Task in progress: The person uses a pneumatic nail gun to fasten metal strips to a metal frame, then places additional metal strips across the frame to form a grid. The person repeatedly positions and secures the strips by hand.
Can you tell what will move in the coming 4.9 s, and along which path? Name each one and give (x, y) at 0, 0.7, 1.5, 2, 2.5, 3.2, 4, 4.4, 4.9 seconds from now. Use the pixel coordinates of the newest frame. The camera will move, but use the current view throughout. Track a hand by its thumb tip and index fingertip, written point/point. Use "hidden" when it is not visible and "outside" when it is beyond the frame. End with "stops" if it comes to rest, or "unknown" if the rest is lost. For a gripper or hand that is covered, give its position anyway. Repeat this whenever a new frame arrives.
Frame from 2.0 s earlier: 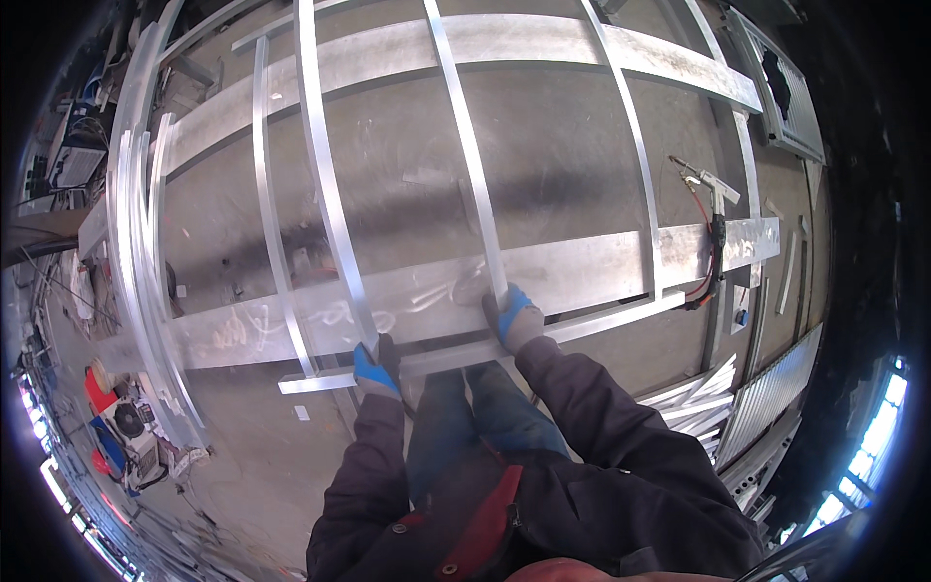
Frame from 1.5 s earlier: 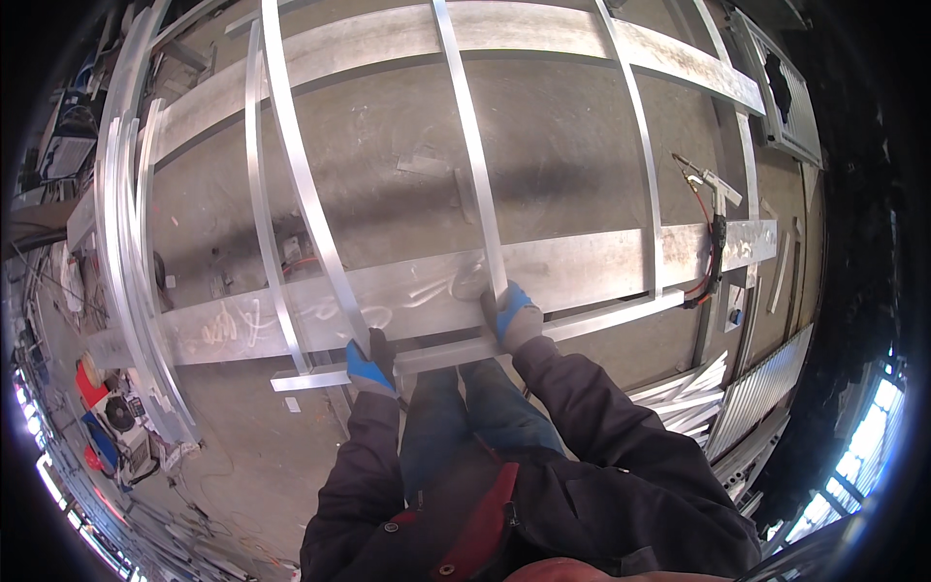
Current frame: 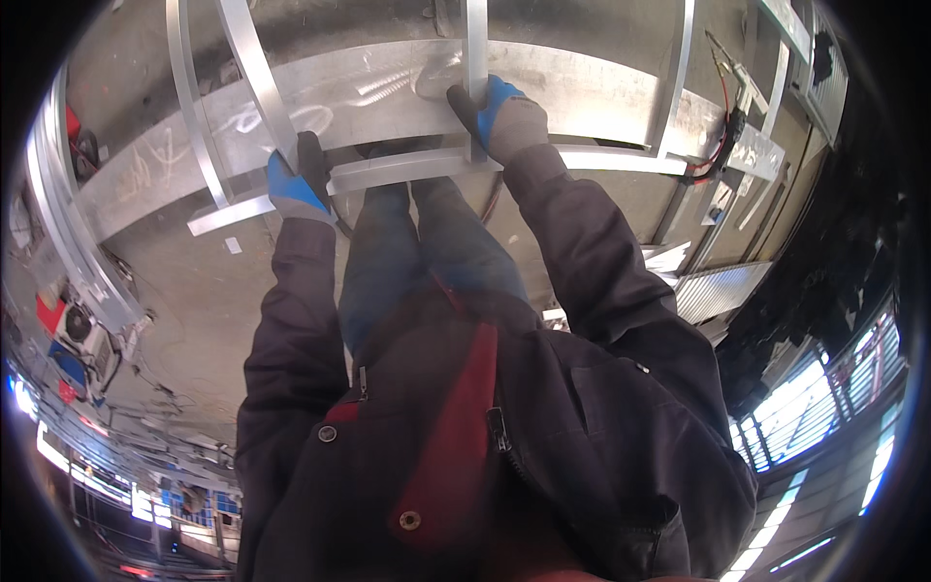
aluminium square tube strip: (250, 58) (269, 77) (273, 90) (274, 91) (273, 87) outside outside outside outside
aluminium square tube strip: (477, 32) (472, 37) (468, 62) (466, 64) (468, 60) outside stops
left hand: (311, 137)/(307, 142) (315, 136)/(307, 141) (314, 135)/(306, 144) (313, 136)/(305, 141) (314, 133)/(306, 141) (388, 148)/(390, 135) (434, 174)/(415, 127) (396, 185)/(397, 144) (389, 179)/(400, 152)
right hand: (451, 94)/(481, 97) (453, 91)/(498, 61) (453, 86)/(499, 56) (449, 90)/(497, 62) (449, 91)/(497, 58) (425, 198)/(433, 149) (533, 134)/(545, 123) (535, 105)/(552, 99) (534, 104)/(552, 97)

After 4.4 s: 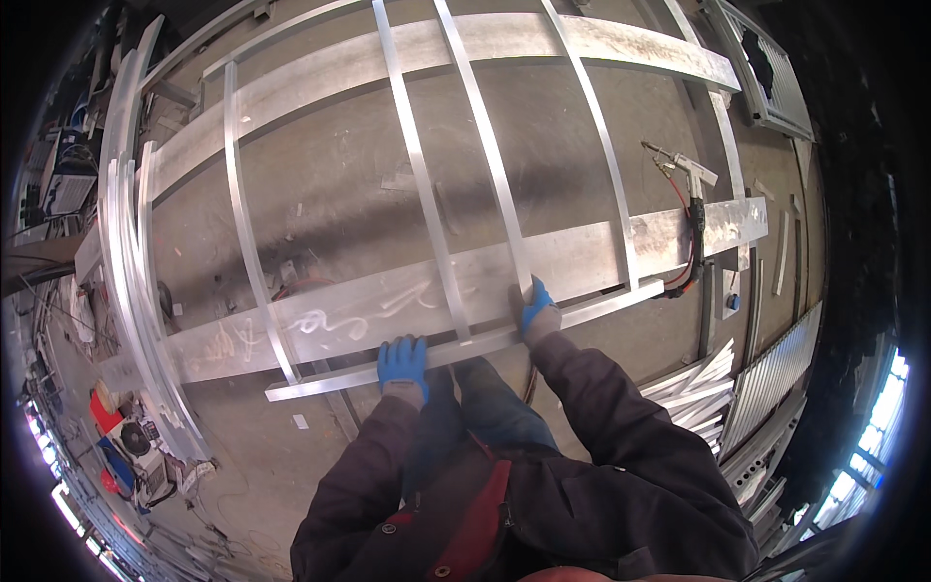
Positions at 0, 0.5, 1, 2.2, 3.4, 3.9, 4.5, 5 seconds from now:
aluminium square tube strip: (489, 143) (491, 149) (490, 149) (523, 251) (521, 252) (521, 243) (520, 236) (523, 230)
left hand: (425, 372)/(421, 340) (420, 368)/(424, 346) (421, 368)/(425, 346) (422, 366)/(423, 339) (529, 327)/(529, 313) (530, 326)/(531, 313) (524, 331)/(526, 319) (530, 334)/(533, 325)
right hand: (512, 289)/(530, 278) (512, 289)/(529, 276) (510, 289)/(525, 275) (512, 284)/(539, 255) (509, 280)/(520, 255) (509, 279)/(520, 250) (511, 282)/(523, 251) (513, 273)/(534, 240)

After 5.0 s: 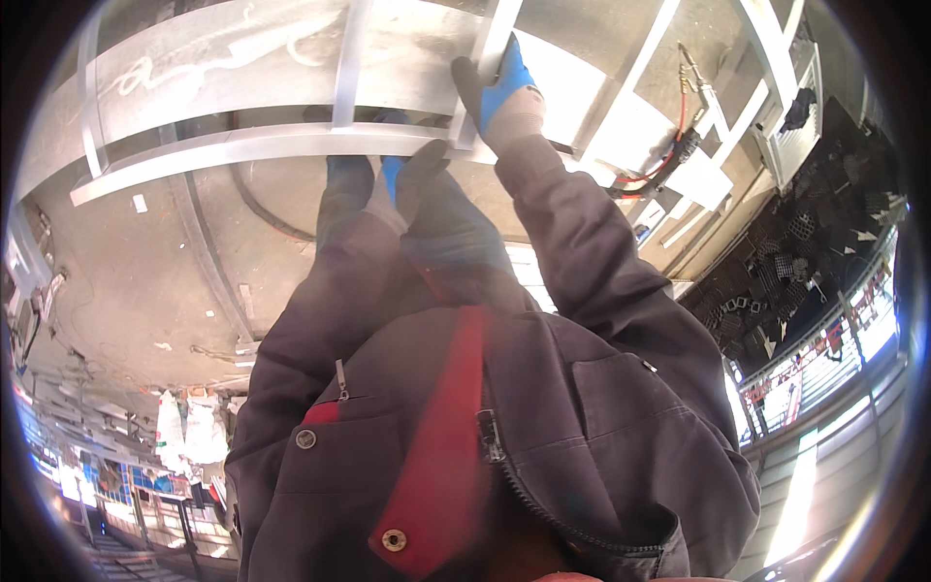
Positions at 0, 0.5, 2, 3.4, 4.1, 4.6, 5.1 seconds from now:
aluminium square tube strip: (503, 17) outside (472, 71) (480, 48) (479, 46) (477, 35) (482, 17)
left hand: (433, 149)/(440, 139) (398, 143)/(400, 129) (386, 139)/(388, 127) (427, 144)/(423, 119) (422, 143)/(425, 125) (426, 144)/(423, 120) (418, 141)/(427, 128)
right hand: (458, 61)/(508, 38) (349, 40)/(393, 2) (458, 28)/(500, 4) (460, 42)/(492, 29) (457, 40)/(489, 29) (455, 38)/(490, 24) (446, 36)/(489, 23)

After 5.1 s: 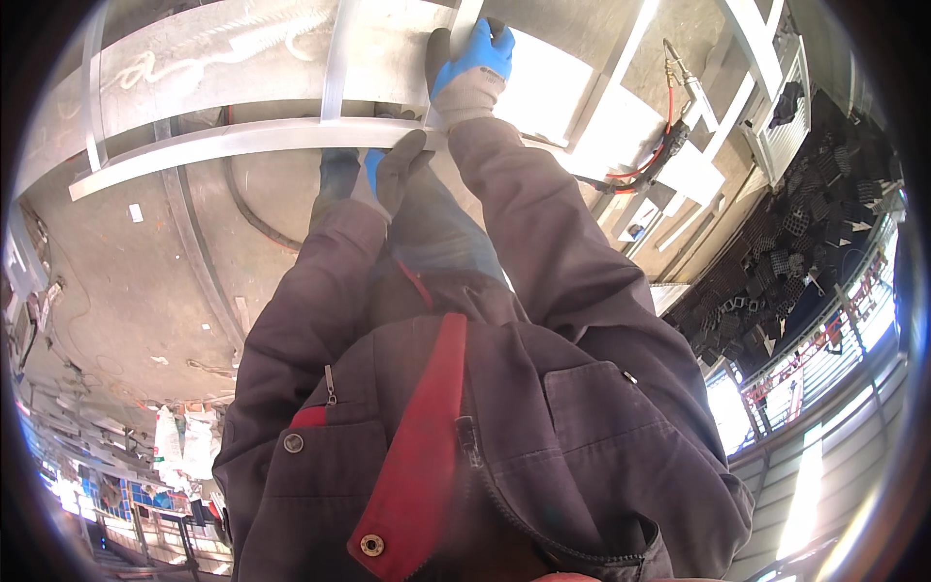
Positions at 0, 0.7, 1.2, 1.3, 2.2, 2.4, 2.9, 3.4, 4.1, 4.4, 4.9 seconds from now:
aluminium square tube strip: (468, 12) (472, 5) outside outside outside stops
left hand: (410, 137)/(418, 125) (426, 132)/(430, 121) (427, 133)/(430, 123) (406, 137)/(408, 125) (63, 223)/(61, 218) unknown
right hand: (434, 33)/(476, 20) (438, 18)/outside (445, 16)/(476, 9) (441, 15)/(485, 2) (387, 97)/(416, 51) (346, 160)/(370, 112) (343, 176)/(376, 135) (340, 195)/(370, 165) (315, 238)/(347, 207) (216, 206)/(251, 157) (162, 186)/(207, 143)

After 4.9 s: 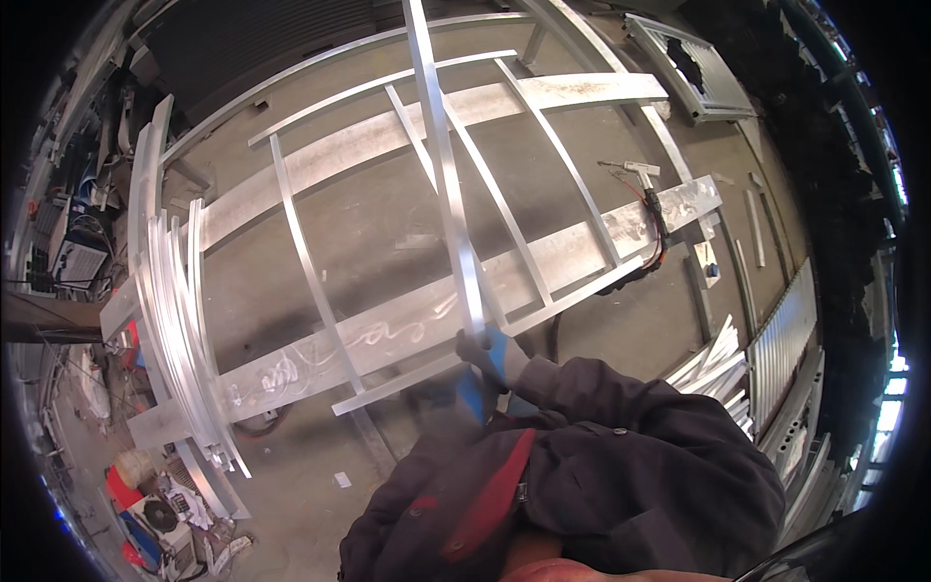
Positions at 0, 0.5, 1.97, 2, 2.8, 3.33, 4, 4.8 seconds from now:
aluminium square tube strip: (447, 182) (550, 179) (528, 175) (528, 175) (532, 174) (529, 178) (527, 178) (557, 232)
left hand: (505, 381)/(499, 355) (588, 332)/(576, 325) (551, 315)/(556, 319) (552, 315)/(555, 319) (555, 312)/(555, 317) (555, 313)/(561, 315) (550, 316)/(553, 319) (544, 323)/(551, 326)
right hand: (459, 345)/(462, 338) (580, 276)/(581, 270) (560, 249)/(564, 235) (560, 249)/(564, 235) (566, 246)/(566, 237) (563, 255)/(570, 242) (561, 255)/(566, 242) (569, 267)/(578, 268)

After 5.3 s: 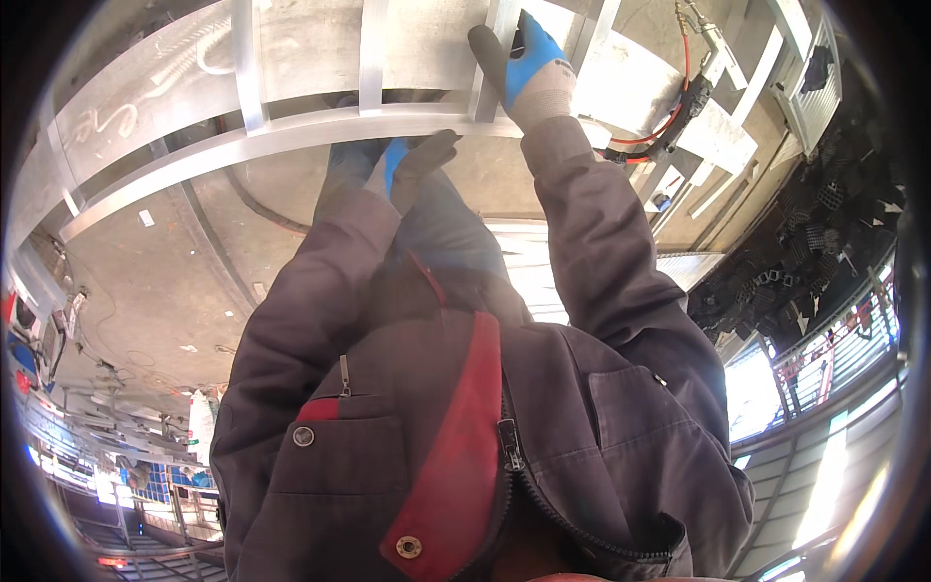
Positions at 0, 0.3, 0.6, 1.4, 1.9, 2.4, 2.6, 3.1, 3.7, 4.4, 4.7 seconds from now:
aluminium square tube strip: (503, 17) (526, 21) (516, 29) (499, 38) outside outside outside outside outside outside outside
left hand: (425, 131)/(443, 124) (459, 121)/(460, 109) (456, 137)/(464, 115) (468, 120)/(480, 108) (451, 133)/(460, 117) (445, 125)/(459, 113) (442, 123)/(455, 114) (445, 125)/(457, 114) (445, 141)/(454, 122) (309, 193)/(321, 182) (128, 136)/(135, 121)
right hand: (481, 32)/(511, 16) (504, 27)/(515, 28) (498, 18)/(510, 18) (490, 22)/(510, 22) (488, 25)/(509, 18) (483, 21)/(503, 10) (483, 17)/(504, 6) (481, 20)/(507, 5) (475, 20)/(504, 9) outside outside

